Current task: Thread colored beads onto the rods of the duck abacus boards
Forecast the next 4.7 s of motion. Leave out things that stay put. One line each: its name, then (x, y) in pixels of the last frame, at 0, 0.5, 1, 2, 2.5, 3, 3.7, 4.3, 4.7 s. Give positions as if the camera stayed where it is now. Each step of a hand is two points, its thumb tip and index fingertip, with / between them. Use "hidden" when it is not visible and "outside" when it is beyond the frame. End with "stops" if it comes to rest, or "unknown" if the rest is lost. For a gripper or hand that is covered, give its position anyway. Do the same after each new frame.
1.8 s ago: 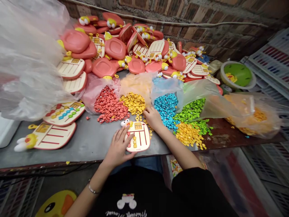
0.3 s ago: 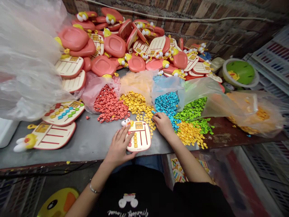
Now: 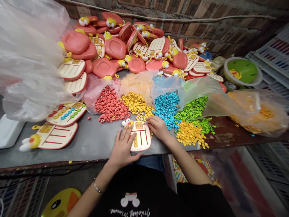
blue bead: hidden (137, 131) (138, 135) (142, 145) stops
left hand: (139, 151)/(137, 134) (141, 148)/(139, 132) (141, 148)/(142, 130) (141, 149)/(141, 136) (141, 148)/(139, 132) (141, 147)/(141, 138) (142, 148)/(141, 138) (141, 147)/(139, 132) (141, 147)/(141, 136)
right hand: (147, 123)/(145, 124) (141, 133)/(141, 135) (156, 123)/(154, 122) (146, 125)/(143, 126) (142, 134)/(140, 135) (155, 119)/(152, 120) (146, 124)/(145, 126) (143, 136)/(140, 133) (157, 119)/(153, 120)

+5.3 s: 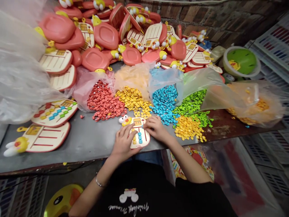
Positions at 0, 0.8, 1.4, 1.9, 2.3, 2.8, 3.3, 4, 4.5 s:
right hand: (144, 127)/(143, 129) (184, 108)/(182, 105) (148, 118)/(148, 118) (146, 122)/(145, 122) (147, 126)/(141, 121) (173, 129)/(170, 126) (156, 120)/(153, 120) (172, 125)/(169, 123) (177, 120)/(172, 118)

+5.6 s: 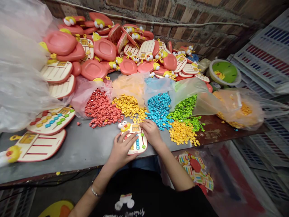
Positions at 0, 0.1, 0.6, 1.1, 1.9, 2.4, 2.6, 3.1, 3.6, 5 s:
right hand: (141, 128)/(137, 126) (142, 130)/(136, 126) (170, 118)/(168, 118) (150, 124)/(147, 120) (159, 125)/(156, 125) (165, 125)/(162, 127) (160, 133)/(157, 134) (156, 136)/(153, 136) (151, 132)/(148, 133) (139, 123)/(142, 124)

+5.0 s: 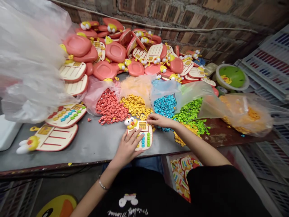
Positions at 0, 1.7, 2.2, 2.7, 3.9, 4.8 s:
duck abacus board: (154, 69) (154, 69) (154, 69) (161, 59) (133, 141) (137, 140)
left hand: (142, 148)/(143, 135) (123, 145)/(126, 135) (118, 143)/(120, 134) (120, 143)/(122, 135) (122, 150)/(125, 135) (132, 154)/(130, 132)
right hand: (145, 122)/(148, 124) (238, 116)/(233, 112) (158, 68)/(159, 63) (169, 50)/(169, 50) (151, 126)/(149, 124) (145, 128)/(143, 130)

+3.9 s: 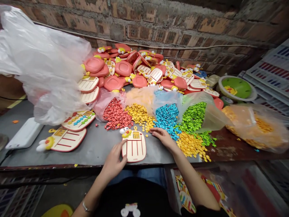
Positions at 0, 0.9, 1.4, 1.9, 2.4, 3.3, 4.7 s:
red bead: hidden (145, 133) (145, 139) (132, 155) stops
left hand: (124, 154)/(127, 140) (133, 160)/(132, 137) (133, 160)/(131, 134) (133, 160)/(132, 137) (133, 160)/(133, 140) (133, 160)/(133, 137) (134, 159)/(132, 136)
right hand: (152, 133)/(150, 131) (146, 134)/(145, 136) (145, 139)/(144, 142) (132, 136)/(130, 135) (130, 125)/(129, 128) (140, 141)/(140, 139) (146, 129)/(145, 129)

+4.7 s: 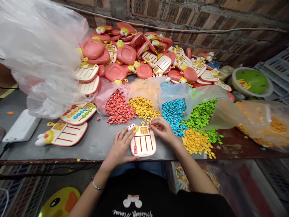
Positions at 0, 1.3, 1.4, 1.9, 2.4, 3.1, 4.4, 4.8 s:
right hand: (152, 126)/(151, 125) (128, 124)/(130, 122) (126, 122)/(125, 120) (151, 125)/(150, 124) (150, 137)/(149, 139) (147, 122)/(144, 122) (153, 121)/(150, 122) (149, 127)/(147, 129)

